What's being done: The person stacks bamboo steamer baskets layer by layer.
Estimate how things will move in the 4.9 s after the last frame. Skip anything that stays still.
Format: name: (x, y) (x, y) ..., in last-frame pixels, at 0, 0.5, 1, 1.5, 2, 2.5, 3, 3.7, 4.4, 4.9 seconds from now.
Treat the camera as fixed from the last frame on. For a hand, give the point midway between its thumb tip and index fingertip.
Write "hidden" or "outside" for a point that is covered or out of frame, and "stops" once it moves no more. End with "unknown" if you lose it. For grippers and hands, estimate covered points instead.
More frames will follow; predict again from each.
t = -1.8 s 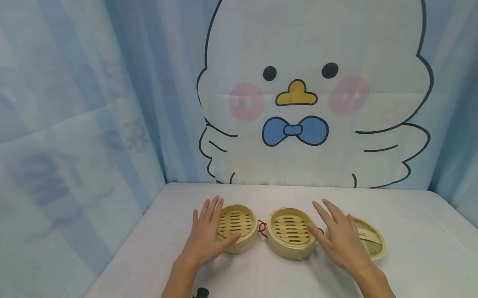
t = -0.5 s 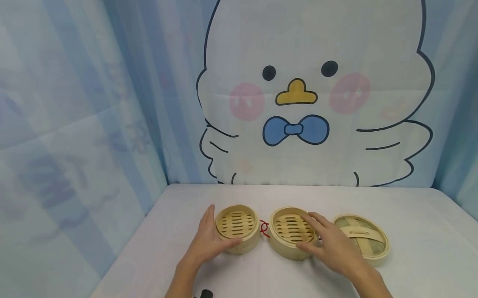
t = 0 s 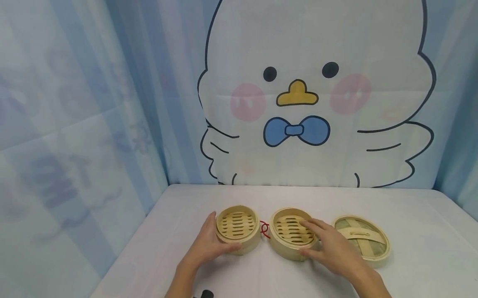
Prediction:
bamboo steamer basket with red handles: (294, 233) (294, 233) (294, 233) (293, 233) (292, 232) (293, 225) (286, 218) (281, 209) (267, 205) (252, 205)
right hand: (298, 235) (301, 242) (302, 248) (301, 247) (302, 244) (303, 237) (295, 229) (290, 221) (277, 217) (261, 216)

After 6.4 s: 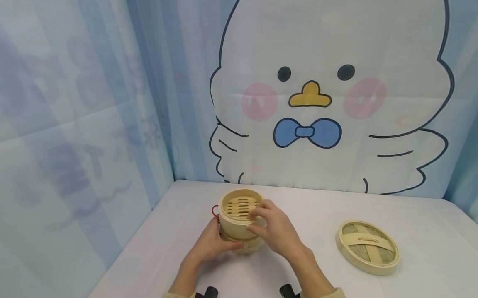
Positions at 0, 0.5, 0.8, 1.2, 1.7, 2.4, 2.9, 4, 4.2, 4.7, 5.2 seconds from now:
left hand: (237, 223) (239, 223) (239, 223) (237, 223) (226, 220) (227, 213) (231, 213) (236, 214) stops
right hand: (249, 223) (248, 226) (247, 226) (248, 224) (256, 221) (277, 218) (291, 217) (342, 218) (350, 221) (358, 226) (360, 234)

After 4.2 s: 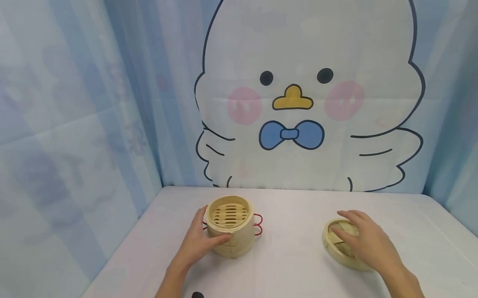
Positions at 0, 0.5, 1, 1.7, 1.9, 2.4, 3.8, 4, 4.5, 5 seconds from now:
woven bamboo steamer lid: (351, 243) (351, 243) (351, 243) (351, 243) (351, 243) (351, 243) (352, 242) (351, 239) (344, 233) (336, 225)
right hand: (334, 219) (342, 224) (345, 231) (347, 236) (347, 236) (348, 236) (348, 233) (346, 231) (341, 226) (333, 218)

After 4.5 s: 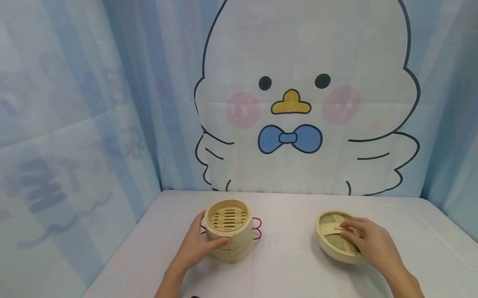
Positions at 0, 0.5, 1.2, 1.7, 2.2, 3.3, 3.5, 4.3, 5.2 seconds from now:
woven bamboo steamer lid: (343, 236) (334, 228) (317, 219) (308, 215) (297, 211) (272, 203) (267, 202) (248, 203) (229, 209)
right hand: (340, 229) (332, 221) (316, 214) (308, 209) (298, 204) (273, 196) (268, 195) (248, 197) (230, 201)

